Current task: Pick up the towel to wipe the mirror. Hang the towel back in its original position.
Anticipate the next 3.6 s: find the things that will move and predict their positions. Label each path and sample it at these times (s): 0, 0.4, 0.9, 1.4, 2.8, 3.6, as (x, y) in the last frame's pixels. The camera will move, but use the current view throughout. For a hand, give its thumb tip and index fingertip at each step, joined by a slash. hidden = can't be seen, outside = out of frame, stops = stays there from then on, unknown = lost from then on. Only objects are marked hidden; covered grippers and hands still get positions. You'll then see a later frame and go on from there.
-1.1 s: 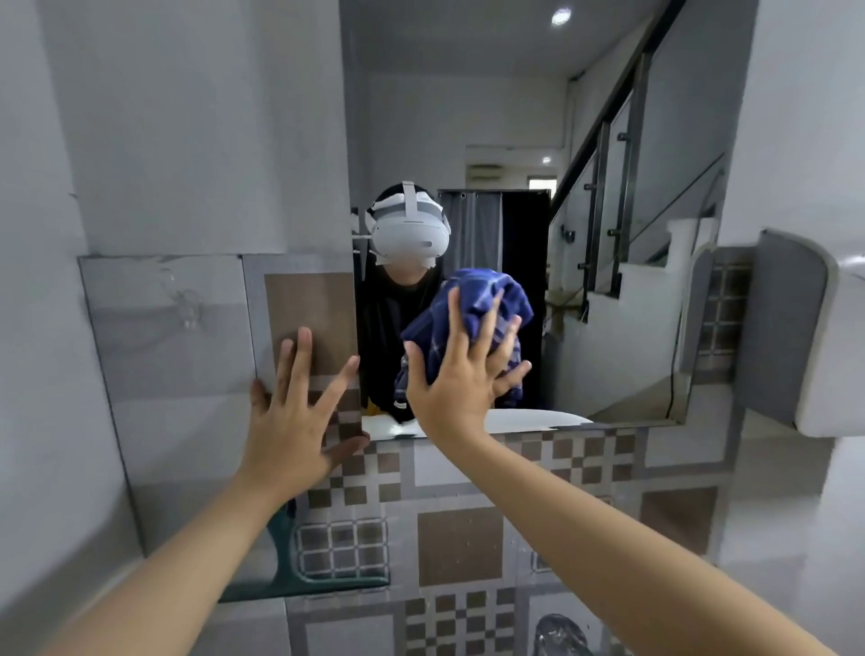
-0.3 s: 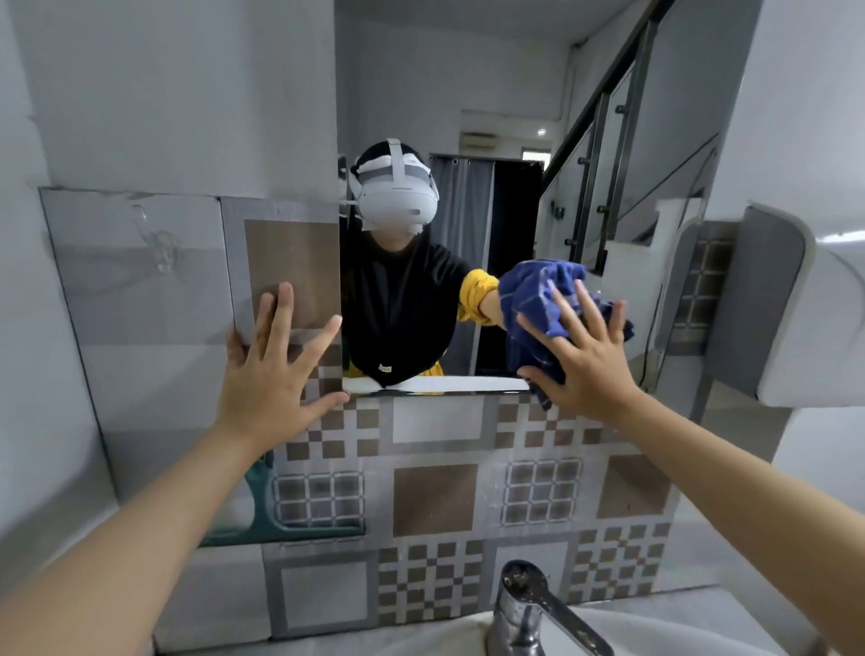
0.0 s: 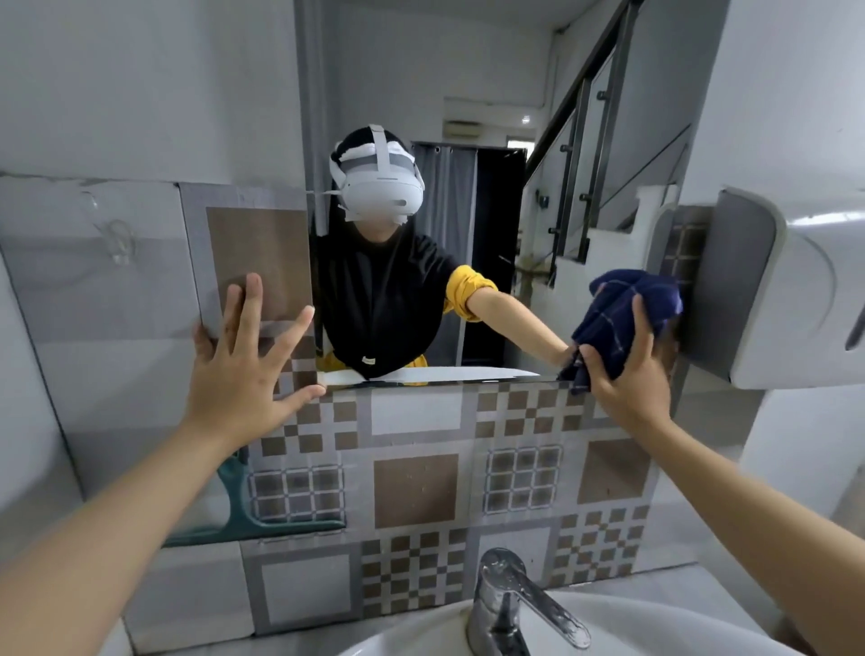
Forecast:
blue plaid towel: (624, 322) (548, 362) (390, 373) (230, 460) (115, 330) (111, 292)
left hand: (324, 387)/(305, 307) (327, 384)/(304, 307) (310, 365)/(300, 297) (195, 379)/(235, 365) outside/(41, 241) (74, 229)/(73, 213)
right hand: (580, 347)/(631, 292) (513, 359)/(579, 345) (345, 386)/(409, 348) (204, 472)/(239, 383) (195, 270)/(128, 231) (106, 220)/(127, 228)

